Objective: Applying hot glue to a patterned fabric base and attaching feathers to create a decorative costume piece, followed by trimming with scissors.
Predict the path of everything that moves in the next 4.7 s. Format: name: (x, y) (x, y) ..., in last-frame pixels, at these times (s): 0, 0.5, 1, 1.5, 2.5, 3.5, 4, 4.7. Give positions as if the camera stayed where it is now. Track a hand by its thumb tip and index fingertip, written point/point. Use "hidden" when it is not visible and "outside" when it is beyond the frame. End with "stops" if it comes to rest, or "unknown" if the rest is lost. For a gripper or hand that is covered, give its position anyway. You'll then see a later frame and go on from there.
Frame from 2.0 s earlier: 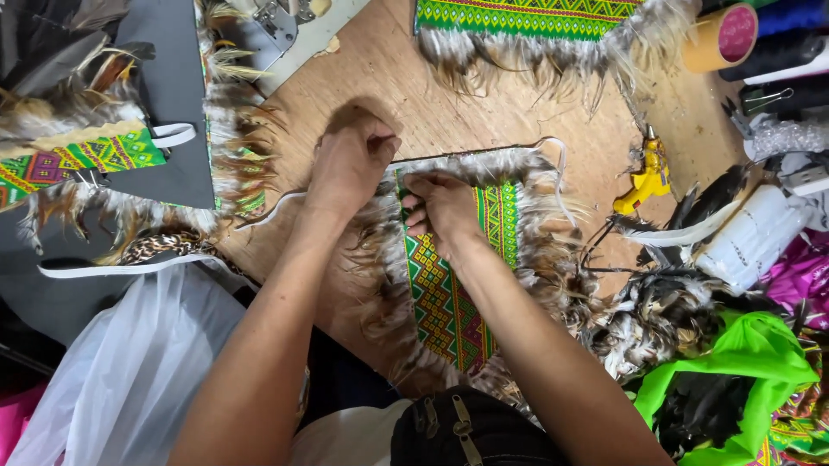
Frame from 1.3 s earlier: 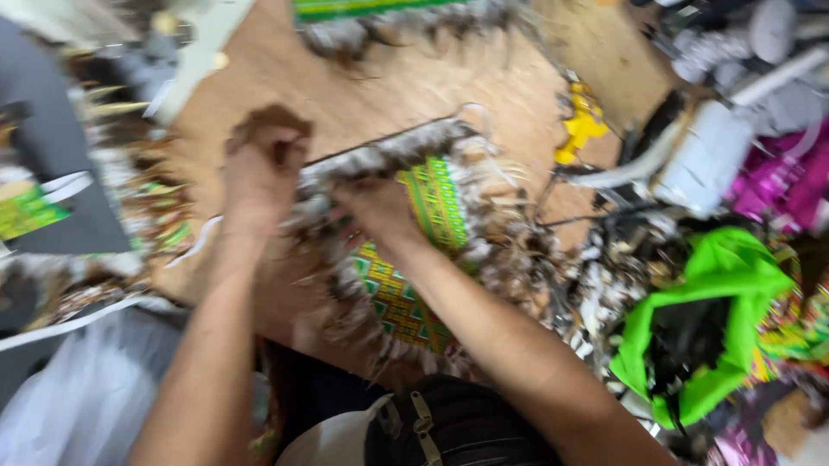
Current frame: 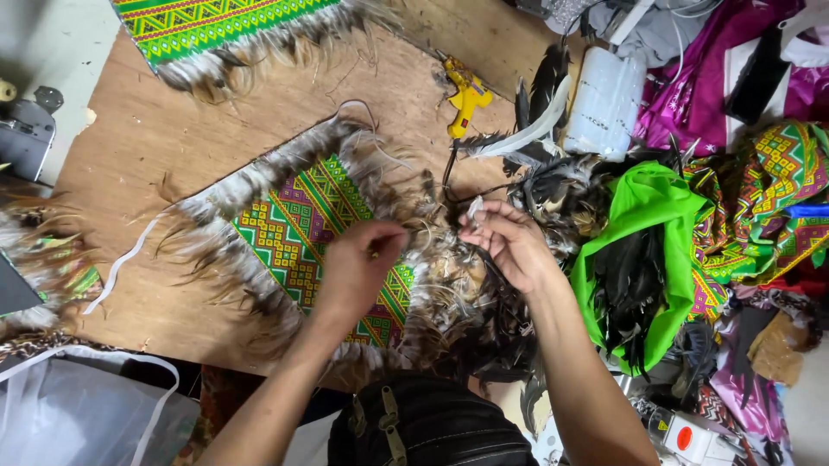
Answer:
small white-gray feather: (474, 210) (400, 216) (301, 202) hidden hidden hidden hidden hidden
small brown-gray feather: hidden hidden hidden hidden hidden (434, 200) (458, 206) (452, 195)
left hand: (406, 241)/(406, 232) (399, 210)/(399, 207) (305, 207)/(315, 215) (141, 167)/(145, 165) (165, 160)/(170, 159) (156, 162)/(168, 168) stops
right hand: (478, 216)/(477, 206) (443, 234)/(437, 221) (317, 218)/(314, 211) (215, 199)/(224, 204) (232, 226)/(244, 236) (425, 195)/(430, 217) (468, 203)/(464, 203) (446, 204)/(450, 187)

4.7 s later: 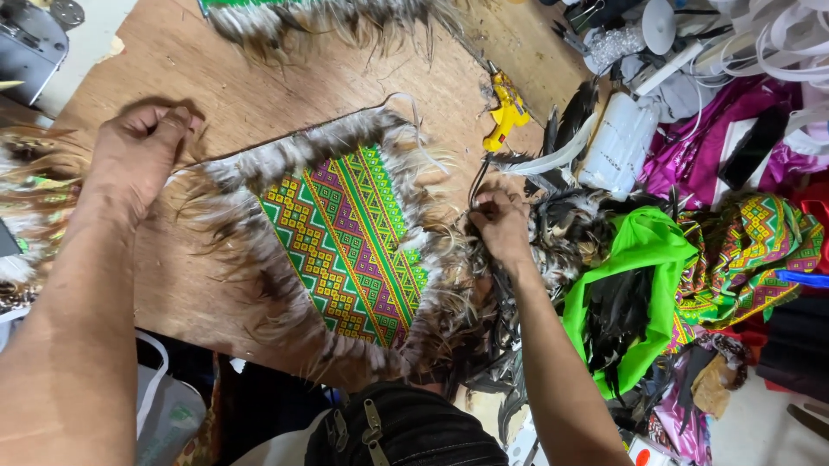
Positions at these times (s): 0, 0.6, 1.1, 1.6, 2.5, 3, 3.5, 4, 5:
small white-gray feather: hidden hidden hidden hidden hidden hidden (507, 253) (483, 236) (389, 201)
small brown-gray feather: (477, 207) (331, 195) (231, 173) (239, 171) hidden hidden hidden hidden hidden
left hand: (187, 115)/(202, 128) (194, 109)/(201, 112) (201, 114)/(206, 114) (195, 107)/(203, 107) (176, 109)/(185, 122) (191, 109)/(200, 119) (524, 249)/(498, 241) (488, 232)/(474, 230) (378, 196)/(380, 189)
right hand: (471, 215)/(475, 199) (351, 204)/(343, 186) (239, 167)/(245, 165) (240, 168)/(249, 167) (528, 270)/(518, 266) (533, 230)/(532, 228) (511, 272)/(513, 268) (493, 256)/(504, 239) (388, 223)/(397, 172)

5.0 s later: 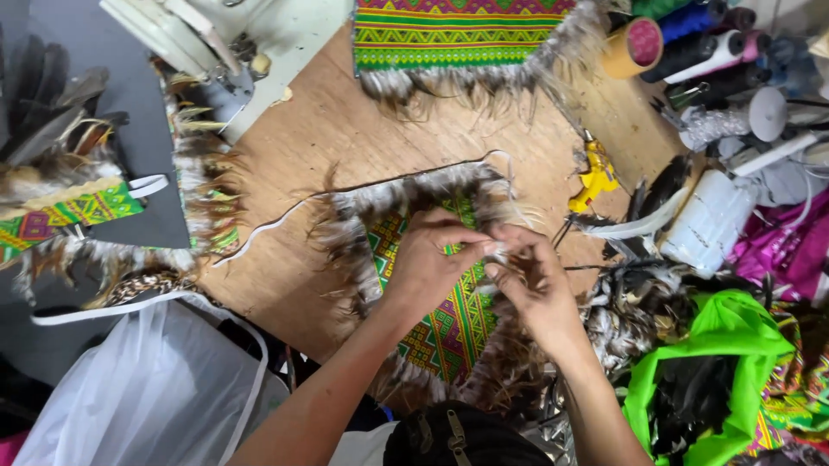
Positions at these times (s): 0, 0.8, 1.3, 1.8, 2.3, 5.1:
small white-gray feather: (494, 250) (372, 196) (353, 200) (350, 202) (348, 200) hidden
left hand: (486, 244)/(487, 237) (363, 188)/(362, 189) (330, 163)/(328, 158) (330, 160)/(327, 157) (326, 156)/(326, 156) (568, 319)/(564, 310)
right hand: (490, 269)/(506, 225) (382, 202)/(377, 206) (354, 200)/(358, 207) (349, 200)/(355, 206) (350, 195)/(357, 201) outside

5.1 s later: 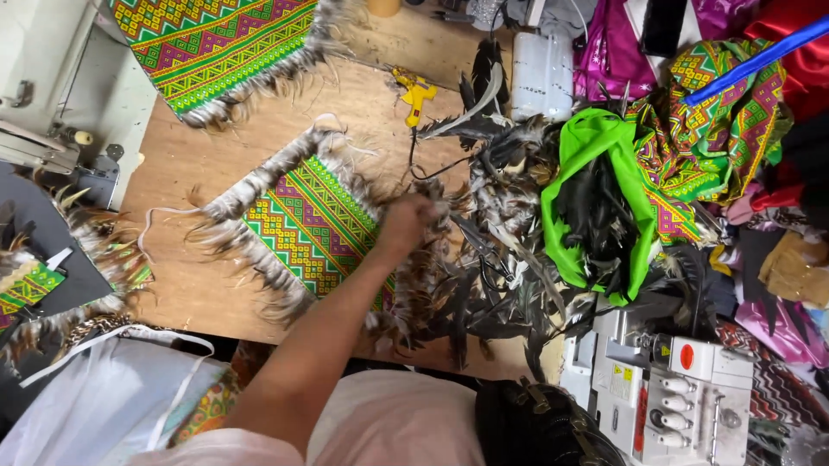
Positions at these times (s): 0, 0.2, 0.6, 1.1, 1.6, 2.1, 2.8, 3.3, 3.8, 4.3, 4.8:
feather-trimmed patterned fabric panel: (311, 230) (311, 230) (311, 230) (324, 244) (272, 208) (265, 203) (264, 180) (258, 205) (258, 215) (274, 228) (283, 239)
pile of loose brown and black feathers: (486, 252) (486, 252) (486, 252) (486, 252) (486, 252) (471, 246) (483, 233) (483, 233) (483, 234) (478, 220) (478, 220)
left hand: (435, 215)/(432, 210) (431, 203)/(436, 193) (260, 281)/(243, 294) (299, 261)/(283, 265) (252, 211)/(212, 217) (238, 211)/(205, 221) (215, 181)/(171, 199) (211, 207)/(205, 215) (207, 219)/(198, 236) (218, 235)/(217, 243) (230, 253)/(226, 261)
right hand: (542, 407)/(530, 415) (536, 338)/(526, 350) (453, 319)/(460, 320) (479, 324)/(481, 329) (367, 364)/(354, 348) (438, 248)/(437, 221) (356, 337)/(357, 301) (366, 268)/(354, 259) (427, 200)/(425, 200) (379, 207)/(380, 201) (382, 172)/(378, 160)

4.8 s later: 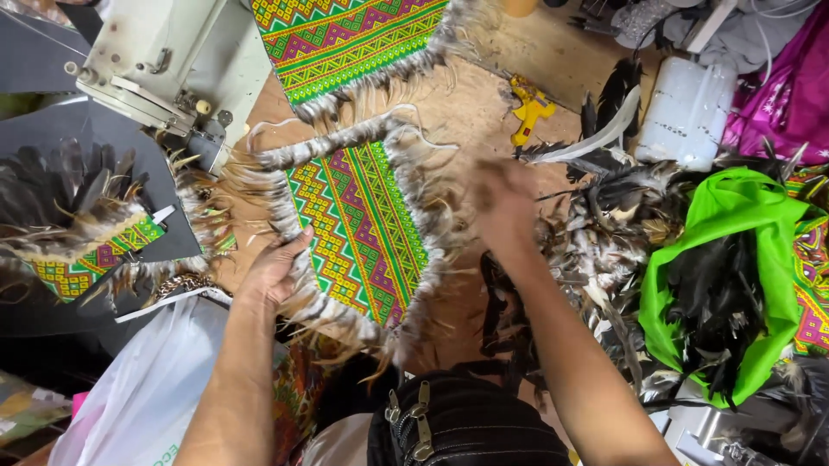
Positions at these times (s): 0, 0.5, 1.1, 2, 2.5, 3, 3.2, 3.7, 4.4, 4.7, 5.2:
feather-trimmed patterned fabric panel: (358, 229) (356, 229) (360, 232) (361, 229) (370, 226) (367, 228) (365, 226) (357, 222) (354, 217) (352, 199) (372, 194)
left hand: (306, 233)/(300, 237) (309, 241)/(302, 245) (319, 242)/(310, 248) (320, 238)/(313, 244) (323, 238)/(312, 241) (321, 237)/(313, 242) (319, 238)/(311, 243) (304, 221)/(303, 224) (299, 201)/(296, 203) (284, 187)/(297, 204) (296, 179)/(309, 189)
right hand: (477, 187)/(476, 174) (439, 139)/(437, 128) (424, 172)/(422, 166) (440, 178)/(435, 177) (440, 217)/(427, 202) (557, 193)/(557, 191) (504, 201)/(508, 203) (535, 217)/(534, 217) (489, 215)/(485, 207) (593, 214)/(588, 211) (481, 210)/(513, 157)

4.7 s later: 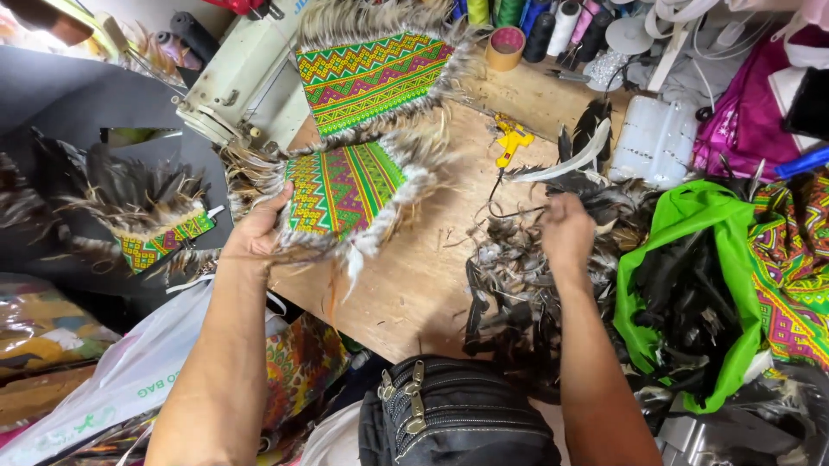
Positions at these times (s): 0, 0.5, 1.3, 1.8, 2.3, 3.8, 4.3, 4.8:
feather-trimmed patterned fabric panel: (342, 189) (346, 172) (330, 150) (317, 132) (354, 190) (382, 251) stops
left hand: (294, 179)/(306, 199) (297, 163)/(309, 177) (264, 174)/(284, 190) (265, 159)/(284, 179) (307, 174)/(328, 191) (377, 396)/(377, 397) (363, 358)/(370, 358) (342, 299)/(349, 294)
right hand: (548, 214)/(544, 211) (437, 196)/(465, 158) (571, 195)/(594, 175) (655, 236)/(645, 235) (615, 280)/(618, 263) (589, 268)/(600, 258) (622, 269)/(627, 274) (587, 332)/(591, 342)

